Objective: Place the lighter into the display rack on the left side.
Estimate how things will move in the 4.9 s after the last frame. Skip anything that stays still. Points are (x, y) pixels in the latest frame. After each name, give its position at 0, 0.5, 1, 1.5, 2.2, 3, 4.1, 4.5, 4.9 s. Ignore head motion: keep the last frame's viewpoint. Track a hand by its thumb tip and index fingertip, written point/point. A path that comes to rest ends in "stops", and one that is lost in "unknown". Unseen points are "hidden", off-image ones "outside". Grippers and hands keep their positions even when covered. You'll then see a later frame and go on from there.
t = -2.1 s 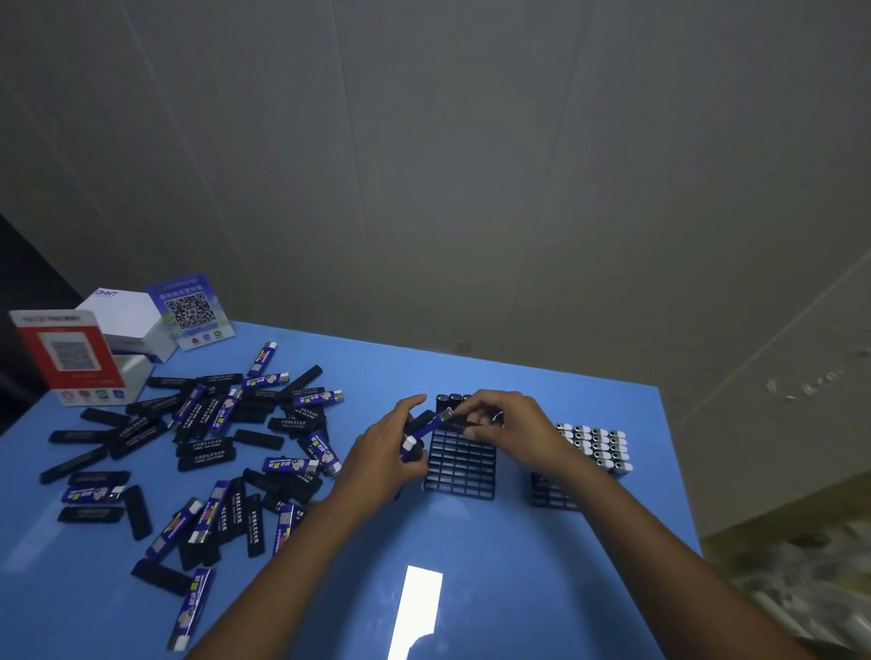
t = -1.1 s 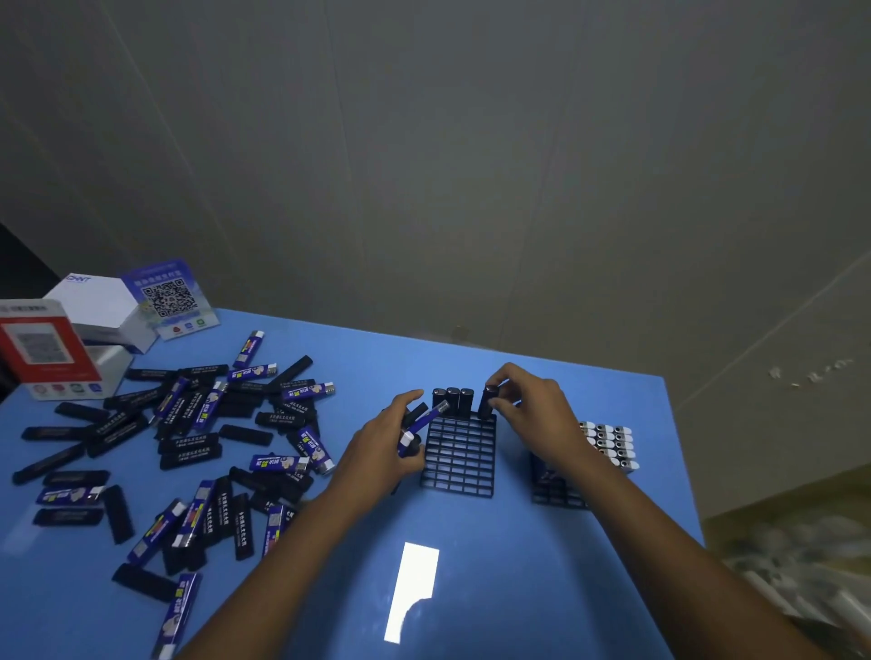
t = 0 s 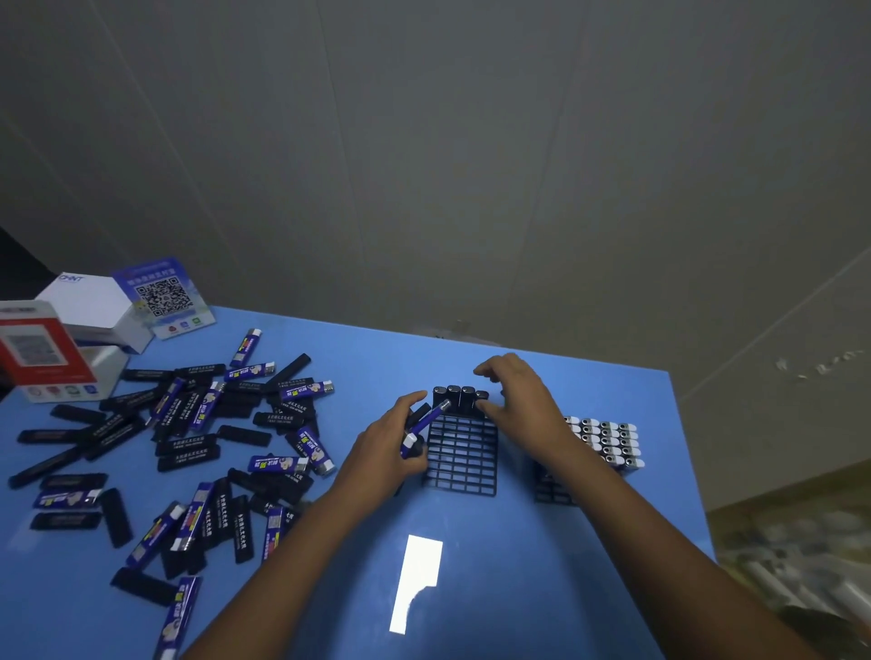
blue lighter with white cap: (427, 422) (434, 436) (479, 440) (561, 499) (615, 489) (588, 472) hidden hidden hidden
black lighter: (416, 415) (429, 422) (416, 458) (440, 495) (527, 496) (524, 477) (540, 480) (537, 454) (504, 434)
black lighter: hidden hidden hidden hidden hidden hidden (516, 512) (466, 502) (427, 471)
left hand: (426, 452)/(428, 391) (437, 464)/(441, 399) (426, 482)/(437, 420) (449, 520)/(464, 450) (535, 522)/(533, 455) (533, 501)/(525, 435) (535, 510)/(535, 444) (480, 502)/(474, 435) (441, 472)/(442, 409)
right hand: (478, 399)/(476, 373) (456, 427)/(454, 413) (499, 435)/(508, 430) (581, 502)/(597, 496) (629, 488)/(632, 480) (599, 472)/(602, 473) (558, 483)/(557, 467) (558, 482)/(562, 459) (503, 466)/(492, 398)

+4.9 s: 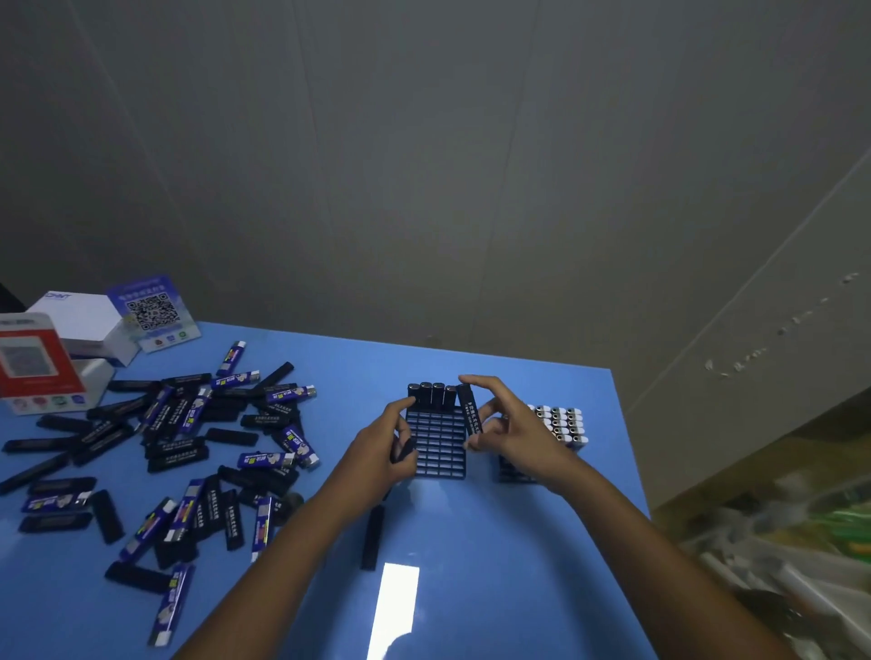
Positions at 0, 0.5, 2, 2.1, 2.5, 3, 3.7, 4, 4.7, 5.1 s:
black lighter: (470, 411) (474, 403) (466, 393) stops
black lighter: (406, 449) (398, 432) (403, 432) (401, 435) (399, 445) (417, 416) (410, 398) stops
black lighter: hidden hidden hidden hidden (366, 429) (360, 415) (350, 414) (355, 405) (364, 403) (367, 405)
left hand: (417, 449)/(417, 395) (408, 430)/(413, 378) (419, 441)/(414, 378) (418, 444)/(412, 380) (401, 431)/(391, 381) (356, 421)/(378, 384) (359, 425)/(362, 373) (361, 428)/(360, 371) (366, 424)/(358, 371) (365, 425)/(362, 376)
right hand: (470, 439)/(459, 381) (484, 403)/(478, 393) (407, 418)/(419, 420) (398, 420)/(413, 421) (413, 427)/(413, 419) (436, 404)/(430, 399) (421, 394)/(418, 391) (419, 390)/(416, 390) (422, 390)/(418, 390) (418, 395)/(418, 399)

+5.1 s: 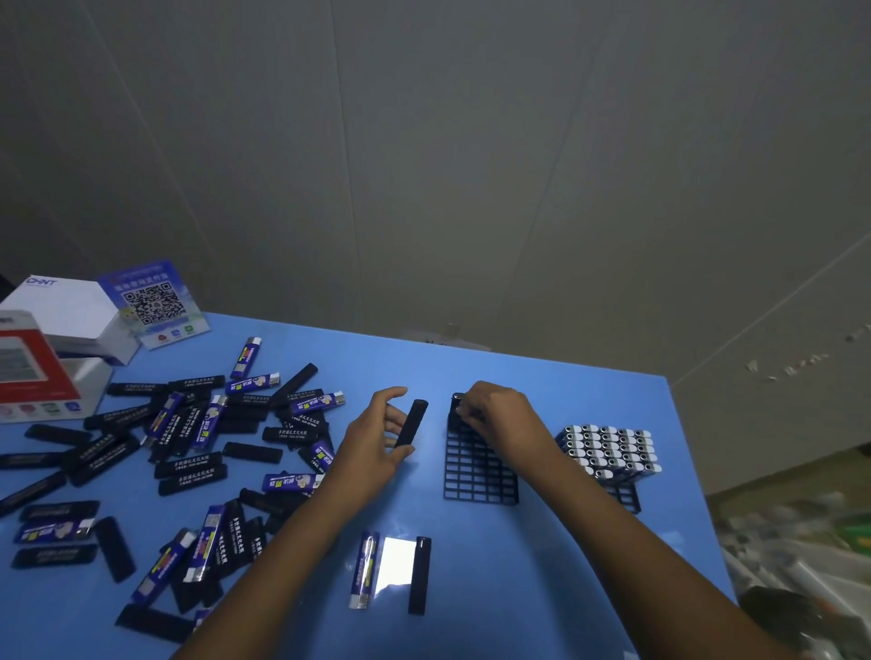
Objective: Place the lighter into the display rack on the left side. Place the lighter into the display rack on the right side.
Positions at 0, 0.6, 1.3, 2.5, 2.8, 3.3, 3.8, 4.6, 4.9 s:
black lighter: (411, 425) (450, 447) (479, 433) (473, 416) (473, 415) (473, 420) hidden hidden hidden
black lighter: (419, 576) (419, 576) (419, 576) (419, 576) (419, 576) (419, 576) (419, 576) (353, 562) (302, 560)
blue lighter with white cap: (363, 572) (363, 572) (363, 572) (363, 572) (363, 572) (363, 572) (355, 565) (341, 554) (304, 554)
left hand: (409, 448)/(405, 391) (440, 458)/(446, 404) (415, 428)/(408, 389) (422, 428)/(412, 378) (418, 429)/(408, 381) (404, 446)/(383, 393) (426, 552)/(351, 487) (368, 571)/(312, 489) (298, 574)/(256, 465)
right hand: (468, 413)/(467, 416) (471, 444)/(471, 437) (493, 452)/(466, 401) (474, 412)/(494, 411) (473, 414)/(490, 413) (473, 425)/(489, 407) (454, 471)/(463, 437) (414, 479)/(419, 435) (353, 470)/(364, 427)

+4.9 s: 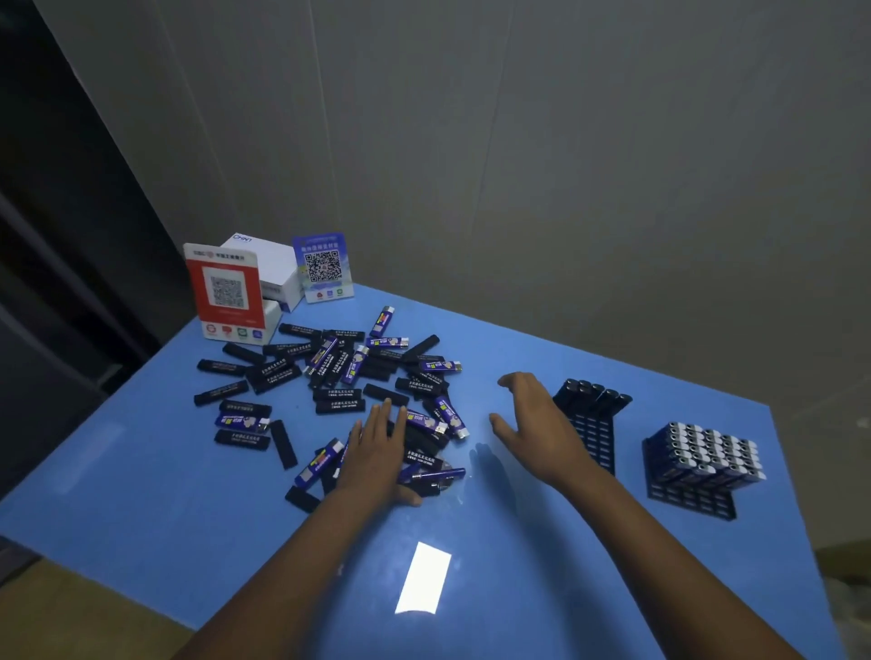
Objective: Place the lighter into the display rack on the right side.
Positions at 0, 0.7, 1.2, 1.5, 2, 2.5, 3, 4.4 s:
black lighter: (423, 487) (446, 499) stops
bunch of black and blue lighters: (374, 465) (390, 460) (379, 460) (403, 462) (406, 456) (402, 453) (413, 457) (393, 428)
left hand: (423, 495)/(399, 401) (427, 501)/(417, 398) (393, 492)/(366, 404) (419, 495)/(407, 398) (392, 470)/(389, 391) (405, 431)/(386, 425) (436, 468)/(401, 416) (404, 447)/(391, 414)
right hand: (493, 411)/(502, 380) (490, 413)/(504, 381) (463, 414)/(491, 363) (479, 415)/(510, 364) (503, 413)/(529, 365) (492, 418)/(517, 372) (510, 429)/(529, 384) (523, 438)/(538, 393)

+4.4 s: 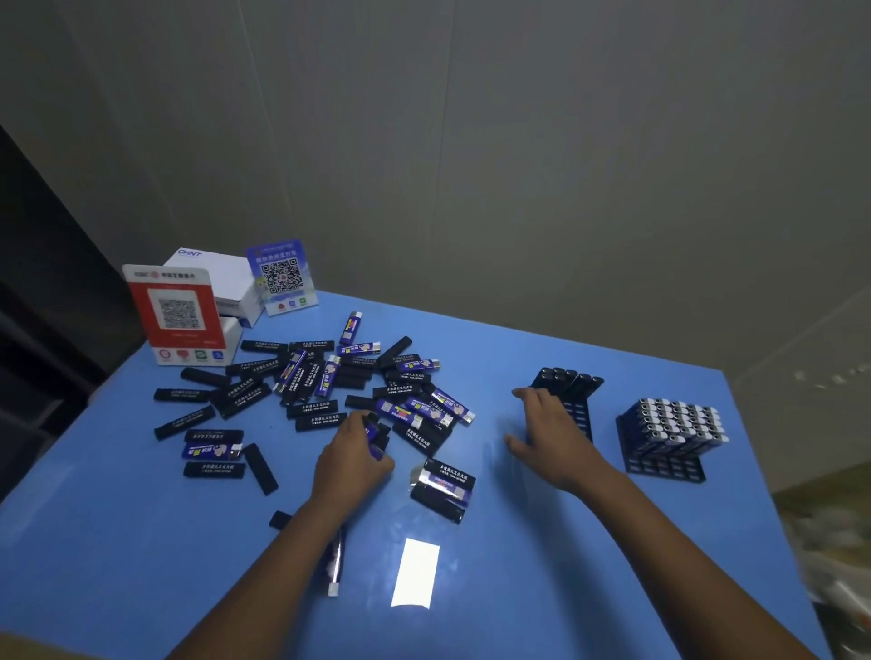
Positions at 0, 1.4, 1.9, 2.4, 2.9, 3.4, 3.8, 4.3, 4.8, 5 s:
bunch of black and blue lighters: (374, 437) (578, 454) (536, 422) (524, 401) (528, 397) (549, 406) (567, 409) (552, 414) (531, 413) (531, 413)
black lighter: hidden (595, 447) (605, 394) (579, 382) (574, 382) hidden hidden hidden (574, 385) (574, 385)
black lighter: hidden hidden (538, 405) (525, 387) (530, 384) (557, 386) (576, 389) (580, 400) (589, 387) (587, 386)
left hand: (388, 455)/(371, 424) (602, 467)/(572, 399) (562, 437)/(534, 377) (547, 412)/(522, 359) (550, 409)/(527, 355) (570, 420)/(549, 359) (583, 427)/(571, 363) (574, 425)/(549, 369) (552, 424)/(528, 371) (551, 424)/(527, 369)
right hand: (506, 432)/(515, 386) (611, 442)/(607, 438) (616, 393)/(615, 386) (593, 384)/(588, 380) (577, 382)/(574, 381) (571, 384)/(569, 380) (590, 393)/(587, 383) (600, 398)/(597, 381) (603, 393)/(595, 382) (606, 389)/(596, 381)

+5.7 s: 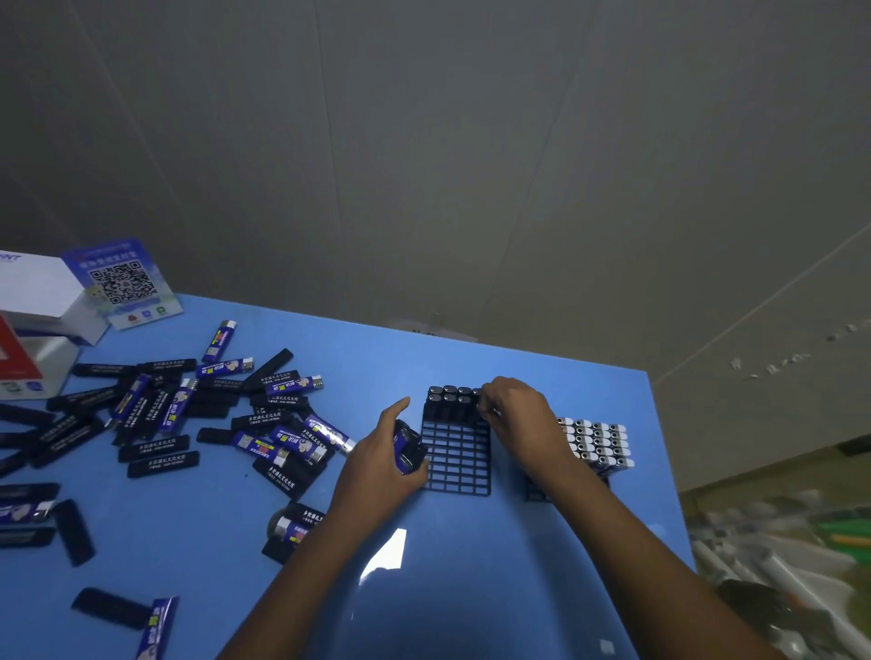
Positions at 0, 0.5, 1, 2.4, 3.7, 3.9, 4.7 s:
bunch of black and blue lighters: (408, 448) (422, 448) (442, 450) (419, 442) (418, 440) (416, 442) (418, 450)
black lighter: (416, 450) (430, 451) (451, 447) (486, 422) (494, 407) (492, 408) hidden
left hand: (430, 461)/(408, 394) (446, 461)/(428, 392) (461, 465)/(450, 390) (437, 446)/(431, 389) (437, 445)/(425, 388) (435, 446)/(425, 387) (442, 453)/(432, 391)
right hand: (494, 410)/(488, 415) (472, 426)/(464, 419) (457, 442)/(457, 425) (488, 418)/(508, 414) (507, 404)/(511, 411) (518, 419)/(513, 421) (439, 434)/(441, 427)

